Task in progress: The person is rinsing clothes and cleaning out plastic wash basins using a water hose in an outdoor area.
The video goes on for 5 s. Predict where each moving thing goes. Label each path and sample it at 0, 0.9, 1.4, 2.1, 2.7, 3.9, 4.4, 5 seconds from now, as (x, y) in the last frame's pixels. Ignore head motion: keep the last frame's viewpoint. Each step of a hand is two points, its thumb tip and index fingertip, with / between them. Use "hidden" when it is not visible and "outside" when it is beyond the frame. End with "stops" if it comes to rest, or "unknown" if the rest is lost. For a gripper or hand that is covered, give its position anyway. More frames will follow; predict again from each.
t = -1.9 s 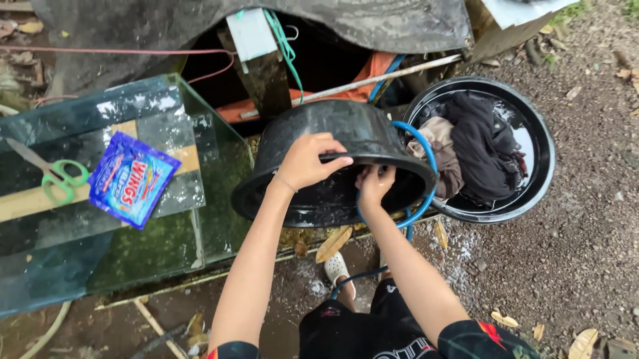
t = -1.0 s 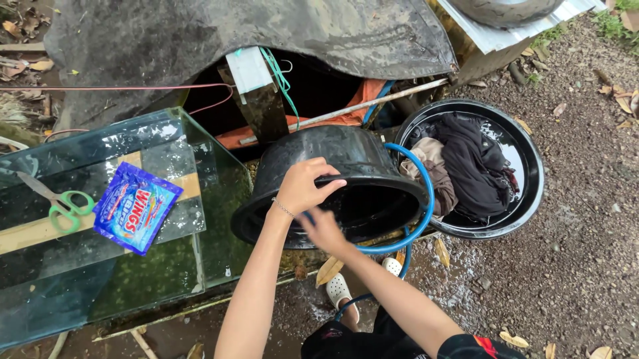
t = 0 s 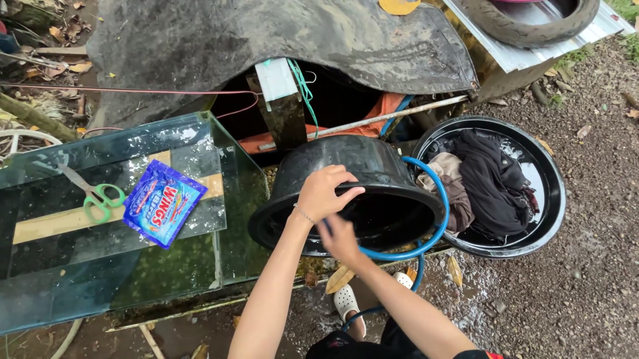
empty black plastic basin: (345, 197) (343, 197) (341, 193) (341, 183) (338, 173) (337, 224) stops
blue water hose: (444, 211) (440, 202) (438, 204) (440, 203) (433, 204) (451, 184) (358, 193) (343, 180)
left hand: (361, 191)/(352, 184) (359, 189)/(350, 183) (358, 188)/(349, 181) (340, 183)/(346, 177) (356, 211)/(359, 209) (310, 173)/(305, 162) (366, 166)/(371, 171) (329, 213)/(331, 213)
right hand: (323, 218)/(325, 207) (371, 190)/(373, 188) (346, 199)/(352, 191) (331, 202)/(336, 186) (321, 222)/(321, 211) (348, 234)/(336, 220) (318, 248)/(320, 247) (358, 155)/(361, 146)

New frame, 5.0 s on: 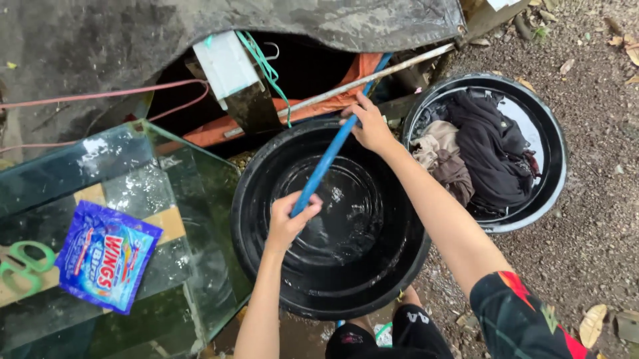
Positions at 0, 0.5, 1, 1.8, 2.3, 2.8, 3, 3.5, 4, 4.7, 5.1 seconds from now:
empty black plastic basin: (332, 217) (332, 217) (332, 217) (326, 201) (328, 198) (329, 197) (332, 196) (326, 190) (325, 189) (316, 177) (307, 180)
blue water hose: (327, 160) (303, 136) (325, 138) (333, 115) (350, 108) (352, 110) (356, 115) (347, 111) (346, 109) (342, 100) (341, 105)
left hand: (316, 205)/(318, 204) (273, 170)/(270, 171) (278, 161)/(269, 160) (281, 159)/(275, 152) (290, 159)/(285, 153) (297, 157)/(287, 156) (292, 157)/(284, 154) (286, 150)/(277, 147) (281, 149)/(274, 146) (270, 148)/(261, 141) (271, 140)/(263, 132)
right hand: (342, 124)/(345, 113) (341, 134)/(359, 126) (388, 138)/(389, 133) (393, 131)/(396, 141) (396, 127)/(410, 141) (407, 124)/(414, 135) (410, 131)/(417, 138) (401, 131)/(414, 148) (405, 136)/(417, 152) (408, 136)/(415, 153) (417, 146)/(411, 165)

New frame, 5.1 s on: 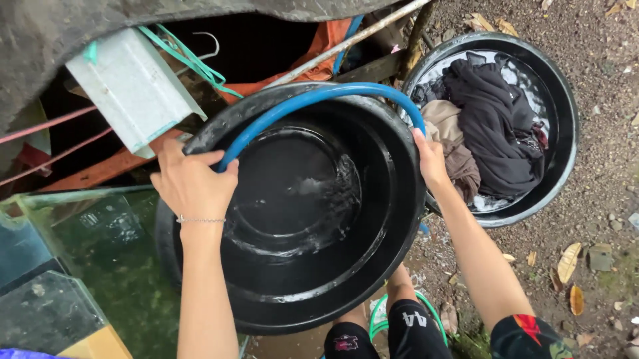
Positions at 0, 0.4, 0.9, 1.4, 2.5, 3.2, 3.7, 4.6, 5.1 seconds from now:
empty black plastic basin: (292, 207) (296, 200) (315, 205) (309, 201) stops
blue water hose: (319, 95) (339, 127) (305, 74) (273, 103) (336, 134) (396, 160) (314, 197) (305, 190) (276, 200)
left hand: (234, 163)/(219, 154) (237, 161)/(226, 150) (244, 171)/(230, 169) (247, 202)/(230, 201) (385, 173)/(387, 178) (379, 159)/(370, 171) (277, 213)/(274, 196) (274, 195)/(261, 168) (250, 213)/(241, 202)
right hand: (418, 131)/(410, 154) (437, 169)/(451, 183) (385, 120)/(379, 143) (344, 131)/(346, 121) (405, 194)/(423, 206) (343, 201)/(330, 211) (338, 190)/(327, 217) (337, 217)/(349, 222) (329, 218)/(340, 198)

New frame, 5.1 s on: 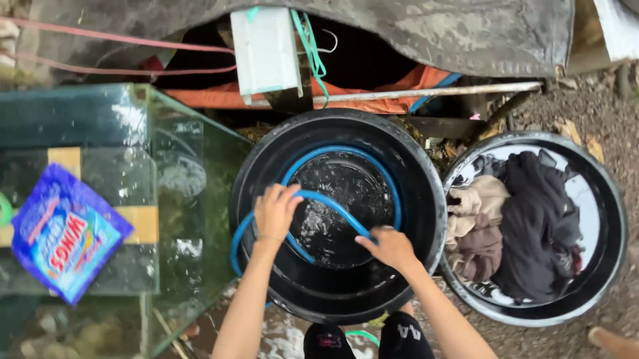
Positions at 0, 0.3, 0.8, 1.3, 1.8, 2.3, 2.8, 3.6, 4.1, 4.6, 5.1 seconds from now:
blue water hose: (324, 200) (316, 188) (294, 191) (282, 207) (269, 202) (279, 219) (330, 293) (341, 293) (361, 293) (362, 295) (366, 298)
left hand: (300, 199)/(298, 187) (297, 176)/(286, 163) (309, 232)/(296, 221) (290, 249)/(285, 246) (292, 253)/(280, 251) (294, 249)/(282, 248) (316, 225)/(303, 214) (472, 235)/(475, 217) (494, 241)/(494, 224) stops
right hand: (360, 239)/(377, 228) (305, 284)/(303, 283) (314, 258)/(315, 259) (327, 259)/(326, 252) (277, 188)/(261, 171) (319, 189)/(310, 164) (479, 210)/(460, 196) (522, 195)/(547, 202) (541, 206)/(565, 213) (542, 206)/(562, 213) (541, 209)/(559, 213)

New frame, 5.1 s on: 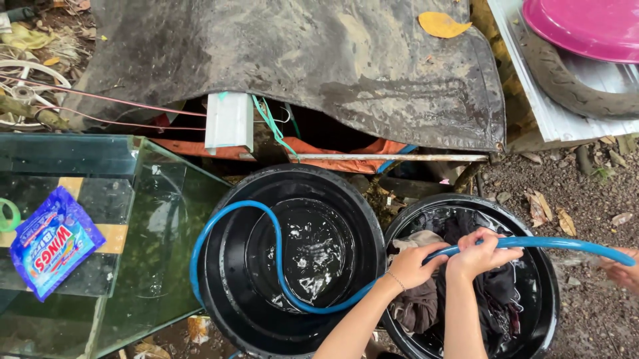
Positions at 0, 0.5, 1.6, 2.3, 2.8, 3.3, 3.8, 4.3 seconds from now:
blue water hose: (334, 308) (333, 309) (324, 313) (329, 310) (295, 307) (256, 286) (249, 280) (293, 244)
left hand: (446, 259)/(450, 246) (445, 259)/(448, 247) (428, 256)/(433, 245) (424, 253)/(425, 242) (387, 317)/(387, 306) (332, 283)/(331, 275) (341, 264)/(337, 254) (404, 257)/(399, 235)
right hand: (488, 232)/(504, 236) (486, 230)/(504, 238) (478, 230)/(496, 235) (475, 223)/(490, 231) (380, 205)/(369, 223) (317, 187)/(321, 199) (338, 251)/(331, 239) (405, 256)/(408, 236)

